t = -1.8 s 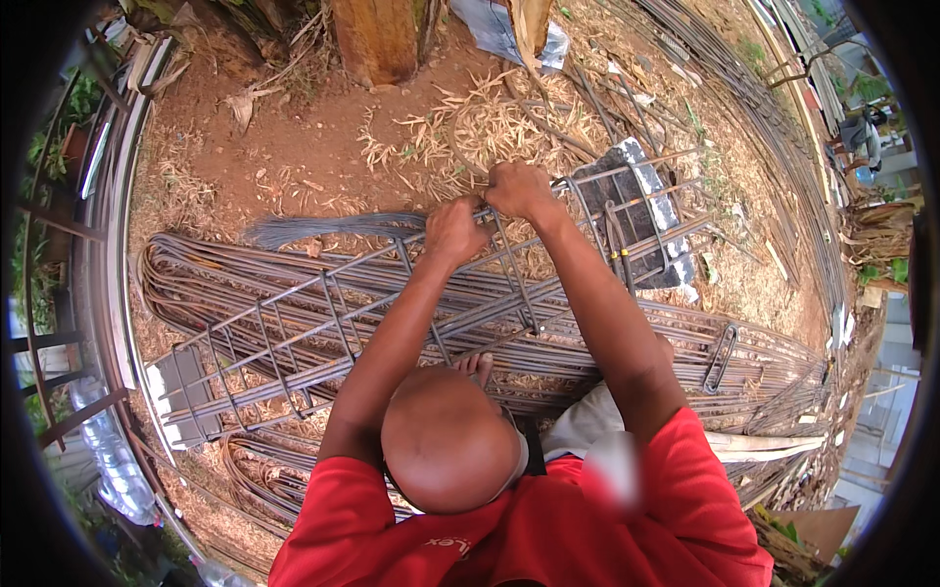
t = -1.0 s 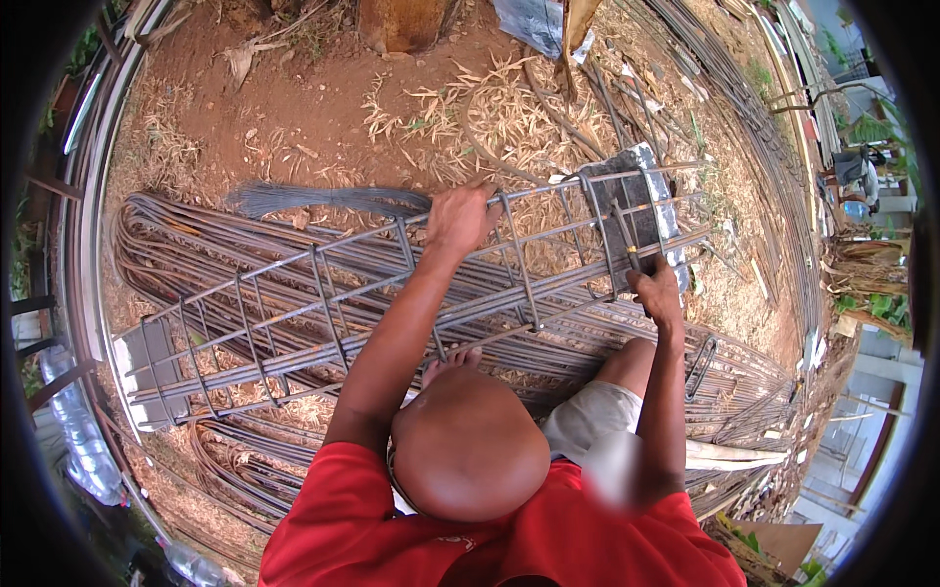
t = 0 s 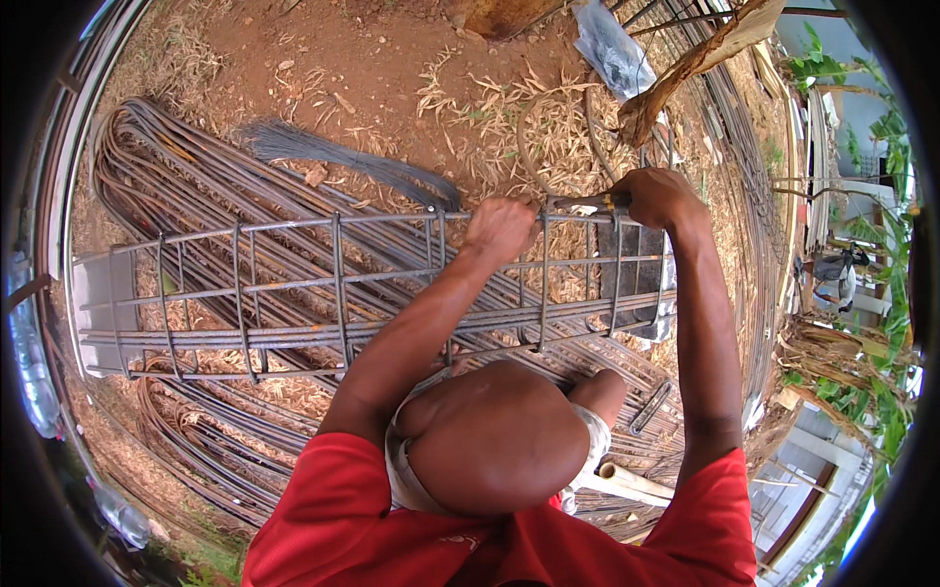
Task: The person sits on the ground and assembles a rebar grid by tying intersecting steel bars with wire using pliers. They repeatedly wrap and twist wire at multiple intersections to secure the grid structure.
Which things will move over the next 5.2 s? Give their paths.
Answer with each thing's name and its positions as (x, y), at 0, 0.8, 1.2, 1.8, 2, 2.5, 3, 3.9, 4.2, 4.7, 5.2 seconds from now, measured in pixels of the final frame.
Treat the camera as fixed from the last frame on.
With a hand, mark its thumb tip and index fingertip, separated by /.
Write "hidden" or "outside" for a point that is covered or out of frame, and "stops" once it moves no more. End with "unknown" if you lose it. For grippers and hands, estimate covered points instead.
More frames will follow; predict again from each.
pliers with black and yellow handles: (593, 201) (584, 192) (583, 183) (588, 189) (587, 210) (593, 218) (599, 222) (566, 140) (560, 141) (587, 152) (582, 143)
left hand: (532, 222)/(525, 214) (532, 226)/(523, 219) (529, 226)/(521, 222) (533, 227)/(522, 223) (531, 228)/(524, 222) (532, 226)/(530, 214) (566, 235)/(579, 188) (573, 163)/(579, 172) (564, 160)/(562, 166) (593, 181)/(573, 180) (589, 164)/(582, 161)
right hand: (637, 202)/(620, 205) (631, 174)/(602, 173) (625, 184)/(619, 171) (623, 197)/(623, 187) (623, 234)/(629, 225) (614, 247)/(622, 238) (612, 250)/(622, 242) (578, 119)/(602, 135) (539, 109)/(549, 120) (612, 90)/(592, 86) (620, 80)/(590, 100)

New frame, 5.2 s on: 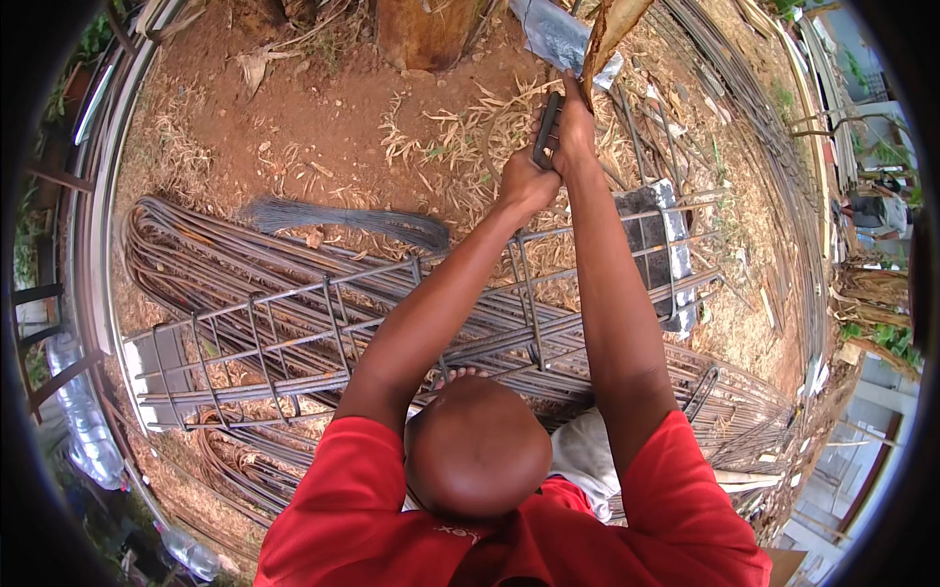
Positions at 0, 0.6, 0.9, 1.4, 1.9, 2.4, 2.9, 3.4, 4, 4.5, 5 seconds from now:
pliers with black and yellow handles: (545, 150) (554, 151) (472, 208) (477, 273) (526, 293) (512, 330) (499, 363) stops
short piece of thin tie wire: hidden hidden hidden hidden (335, 302) (500, 395) (578, 379) (627, 284) (593, 211) (589, 215) (584, 211)
left hand: (562, 169)/(554, 167) (572, 174)/(572, 171) (478, 184)/(493, 194) (460, 286)/(477, 278) (319, 289)/(346, 276) (482, 392)/(484, 368) (555, 376)/(558, 358) (617, 218)/(593, 197) (598, 209)/(579, 216) (593, 201)/(585, 202) (584, 181)/(576, 182)
right hand: (566, 72)/(543, 103) (571, 64)/(556, 84) (507, 238)/(525, 188) (501, 310)/(463, 306) (536, 350)/(541, 307) (540, 415)/(538, 388) (601, 409)/(596, 387) (649, 375)/(644, 358) (643, 281)/(636, 271) (602, 230)/(598, 237) (592, 221)/(592, 233)

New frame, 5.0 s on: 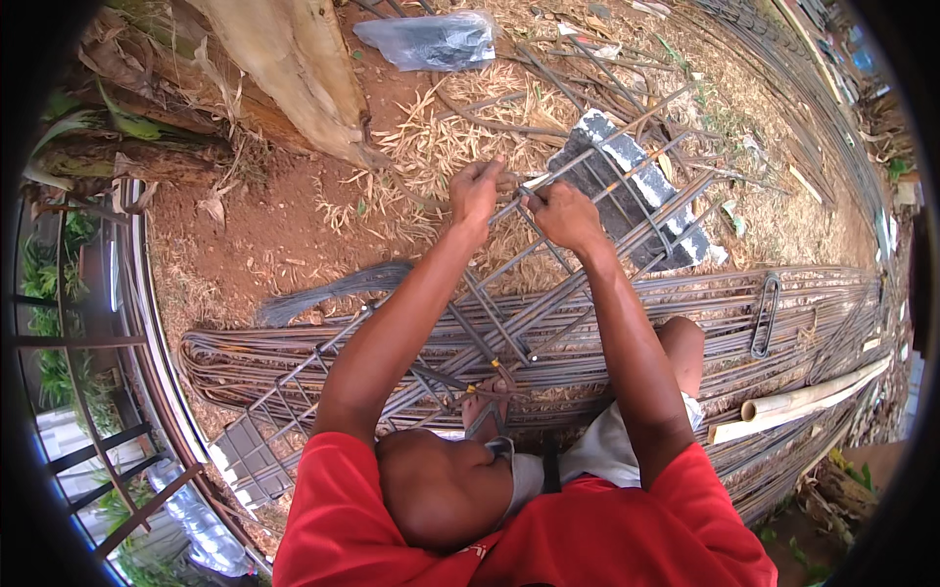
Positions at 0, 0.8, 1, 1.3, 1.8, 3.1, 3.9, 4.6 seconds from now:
left hand: (502, 161)/(502, 164) (521, 228)/(518, 217) (513, 220)/(501, 207) (507, 206)/(490, 185) (511, 189)/(511, 195) (516, 184)/(517, 186) (523, 183)/(519, 176) (519, 172)/(518, 186)
right hand: (525, 197)/(539, 206) (522, 192)/(546, 199) (522, 193)/(546, 198) (524, 192)/(543, 199) (524, 195)/(537, 205) (540, 207)/(552, 205) (516, 171)/(516, 164) (533, 162)/(539, 155)

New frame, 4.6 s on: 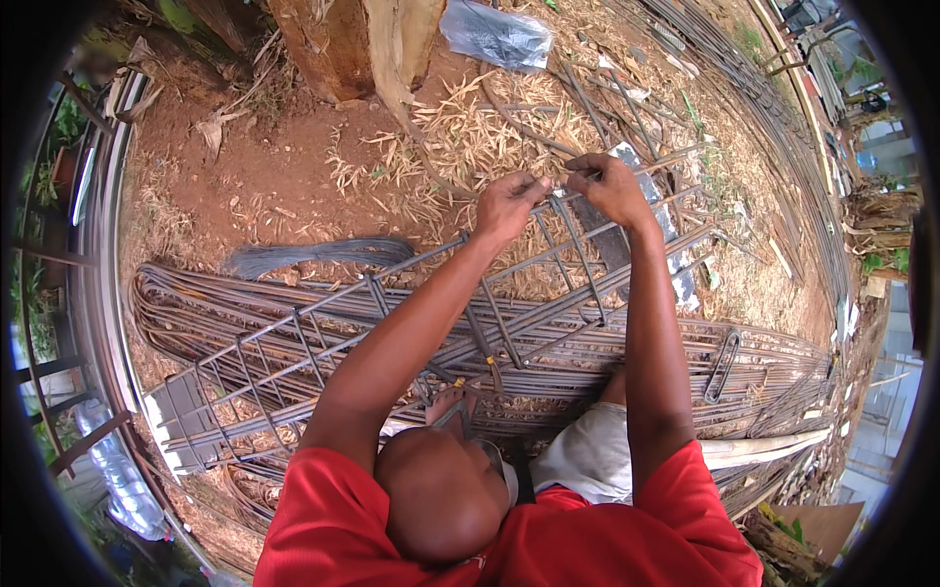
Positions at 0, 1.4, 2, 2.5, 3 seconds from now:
pliers with black and yellow handles: (476, 367) (476, 367) (476, 367) (474, 364) (452, 373)
short piece of thin tie wire: (558, 185) (543, 186) (551, 195) (554, 203) (554, 203)
left hand: (547, 181)/(539, 194) (561, 169)/(553, 178) (457, 334)/(498, 318) (414, 338)/(419, 311) (416, 369)/(426, 353)
right hand: (569, 175)/(573, 170) (560, 198)/(558, 195) (555, 186)/(559, 179) (476, 361)/(492, 329) (450, 386)/(451, 369)

